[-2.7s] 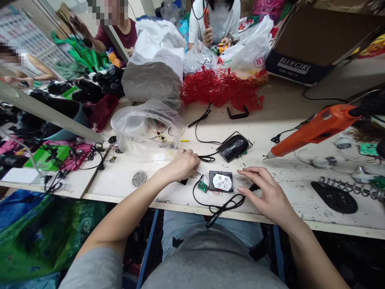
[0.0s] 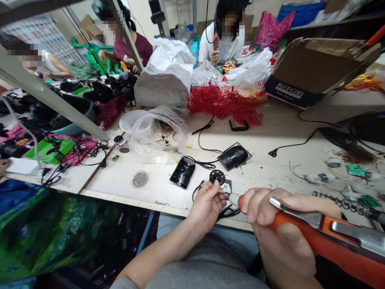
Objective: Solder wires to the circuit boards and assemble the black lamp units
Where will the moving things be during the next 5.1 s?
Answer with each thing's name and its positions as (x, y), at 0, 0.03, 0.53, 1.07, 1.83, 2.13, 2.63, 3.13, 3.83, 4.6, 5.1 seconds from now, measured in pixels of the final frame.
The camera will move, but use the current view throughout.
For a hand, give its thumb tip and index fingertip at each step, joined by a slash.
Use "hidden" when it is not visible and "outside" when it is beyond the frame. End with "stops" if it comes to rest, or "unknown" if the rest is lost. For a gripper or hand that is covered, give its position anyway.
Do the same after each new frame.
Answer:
orange electric screwdriver: (322, 234) (322, 235) (321, 235) (317, 234) (310, 193) (305, 194) (306, 193) (295, 185) (286, 182) (276, 180) (276, 176)
black round perforated disc: (217, 177) (217, 178) (216, 177) (214, 177) (222, 188) (221, 186) (223, 188) stops
left hand: (224, 180)/(215, 189) (224, 180)/(215, 189) (223, 180)/(213, 189) (221, 179)/(212, 187) (225, 191)/(216, 192) (223, 194)/(218, 191) (225, 195)/(224, 183) (223, 195)/(224, 182) (223, 202)/(221, 173) (224, 199)/(223, 183) (225, 200)/(222, 184)
right hand: (285, 226)/(285, 206) (285, 228)/(284, 206) (282, 226)/(266, 222) (270, 218)/(262, 205) (258, 183)/(262, 170) (254, 181)/(261, 170) (249, 180)/(257, 171) (243, 177)/(249, 168) (232, 177)/(238, 167) (228, 176)/(234, 168) (230, 173)/(237, 164)

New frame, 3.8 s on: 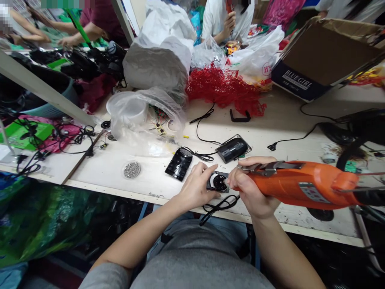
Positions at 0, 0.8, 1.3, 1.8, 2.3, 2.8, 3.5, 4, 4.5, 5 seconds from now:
orange electric screwdriver: (298, 182) (286, 180) (287, 175) (287, 174) (299, 148) (288, 153) stops
black round perforated disc: (218, 182) (220, 183) (220, 182) (219, 182) (209, 171) (205, 174) hidden hidden hidden hidden
round white and silver LED module: (217, 184) (218, 185) (219, 184) (219, 184) (211, 178) (202, 182) (176, 165) stops
black power cord with plug: (219, 206) (219, 206) (219, 206) (219, 206) (225, 209) (208, 216) (207, 208) stops
black lamp housing base: (179, 164) (179, 164) (179, 164) (179, 164) (179, 164) (179, 164) (175, 171) stops
left hand: (219, 195)/(219, 166) (220, 192)/(220, 176) (221, 193)/(219, 177) (221, 193)/(219, 178) (220, 189)/(210, 173) (206, 190)/(201, 175) (181, 180)/(168, 166) (183, 182)/(166, 168) (187, 182)/(168, 166) (188, 182)/(169, 166)
right hand: (235, 174)/(241, 163) (231, 172)/(237, 163) (234, 169)/(241, 160) (238, 168)/(243, 161) (278, 145)/(287, 143) (217, 187)/(208, 184) (186, 165)/(195, 166) (182, 168)/(190, 170) (184, 166)/(191, 169) (185, 166)/(190, 169)

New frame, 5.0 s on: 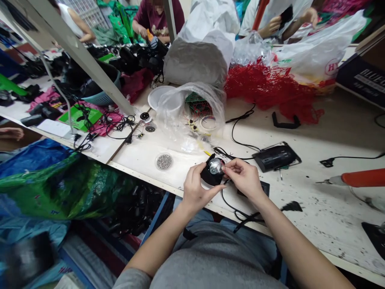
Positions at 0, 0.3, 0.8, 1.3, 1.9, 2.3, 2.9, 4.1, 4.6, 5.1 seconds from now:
black power cord with plug: (251, 218) (251, 218) (254, 220) (251, 219) (250, 220) (248, 220) (250, 220) (251, 216) (251, 217) (267, 214)
left hand: (225, 184)/(207, 163) (225, 182)/(206, 162) (225, 178)/(203, 160) (216, 178)/(204, 170) (201, 172)/(207, 164) (206, 164)/(206, 167) (209, 161)/(204, 168) (209, 182)/(210, 181) (210, 184)/(211, 181) (206, 181)/(214, 179)
right hand: (222, 167)/(225, 170) (221, 167)/(225, 169) (228, 165)/(221, 163) (222, 168)/(220, 168) (221, 169)/(219, 175) (222, 169)/(219, 175) (223, 170)/(217, 171) (217, 179)/(211, 179) (218, 177)/(214, 182) (222, 181)/(225, 175)

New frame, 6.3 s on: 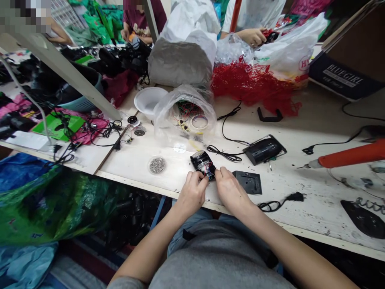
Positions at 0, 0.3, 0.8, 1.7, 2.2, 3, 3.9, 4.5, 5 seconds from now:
black power cord with plug: (269, 206) (270, 207) (273, 201) (264, 202) (267, 201) (265, 195) (267, 198) (268, 201) (268, 201)
right hand: (223, 179)/(213, 178) (221, 179)/(213, 173) (221, 177)/(216, 179) (214, 173)/(214, 177) (221, 178)/(218, 181) (218, 180)/(213, 178) (223, 191)/(211, 181) (220, 188)/(215, 187) (218, 187)/(215, 191)

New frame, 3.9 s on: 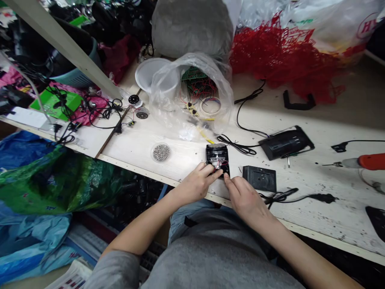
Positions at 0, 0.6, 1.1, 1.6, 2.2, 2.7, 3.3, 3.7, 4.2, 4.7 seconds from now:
black power cord with plug: (280, 197) (282, 201) (282, 201) (274, 206) stops
black lamp housing base: (217, 160) (215, 159) (218, 161) (218, 160) (211, 162) (208, 164) (209, 164) (209, 163) (210, 164) (217, 165)
black curved lamp cover: (286, 143) (286, 143) (286, 143) (284, 143) (228, 156) (219, 159) stops
left hand: (207, 179)/(222, 171) (205, 177)/(222, 169) (209, 176)/(217, 164) (208, 176)/(213, 163) (209, 179)/(197, 137) (211, 182)/(211, 134) (213, 181)/(217, 135) (213, 180)/(217, 135) (211, 180)/(219, 137) (231, 165)/(213, 132)
right hand: (231, 185)/(219, 174) (228, 183)/(223, 181) (227, 182)/(222, 185) (267, 149)/(296, 130) (231, 174)/(229, 140) (220, 178)/(212, 149) (221, 177)/(214, 149) (222, 178)/(213, 150) (222, 178)/(211, 152) (227, 173)/(224, 147)

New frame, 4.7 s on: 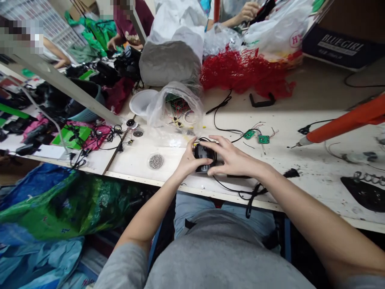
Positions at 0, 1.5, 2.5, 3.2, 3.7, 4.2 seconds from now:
black power cord with plug: (255, 193) (264, 184) (266, 183) (264, 181) (263, 178) (267, 180)
black lamp housing base: (202, 163) (198, 161) (202, 154) (199, 158) (199, 157) (202, 158)
left hand: (212, 160)/(196, 137) (204, 156)/(193, 147) (195, 144)/(196, 143) (194, 145)/(198, 147) (194, 146)/(196, 145) (198, 148)/(198, 146)
right hand: (209, 168)/(203, 146) (199, 171)/(203, 157) (204, 163)/(213, 151) (217, 165)/(214, 168) (217, 165)/(215, 169) (201, 168)/(210, 150)

